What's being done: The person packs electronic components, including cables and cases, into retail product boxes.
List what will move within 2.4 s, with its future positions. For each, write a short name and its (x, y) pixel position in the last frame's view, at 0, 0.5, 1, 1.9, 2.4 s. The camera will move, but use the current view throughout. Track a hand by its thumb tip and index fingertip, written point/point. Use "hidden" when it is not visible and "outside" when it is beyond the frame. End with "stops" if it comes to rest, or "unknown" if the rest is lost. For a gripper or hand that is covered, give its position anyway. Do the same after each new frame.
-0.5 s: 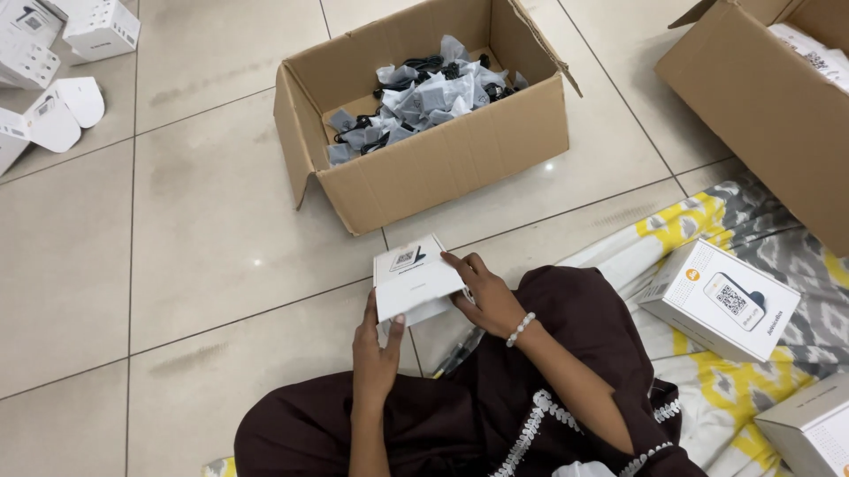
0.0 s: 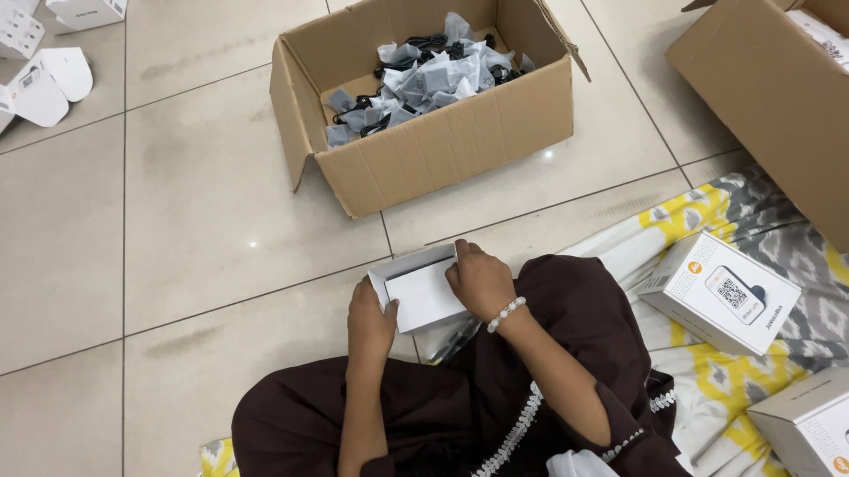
white retail product box: (419, 289) (422, 291) (428, 288) (436, 262) (48, 302)
left hand: (394, 302)/(378, 280) (397, 307)/(380, 282) (395, 297)/(378, 275) (417, 285)/(384, 264) (328, 403)/(304, 395)
right hand: (456, 269)/(463, 260) (448, 286)/(452, 246) (466, 299)/(454, 259) (463, 249)/(475, 234) (213, 344)/(217, 300)

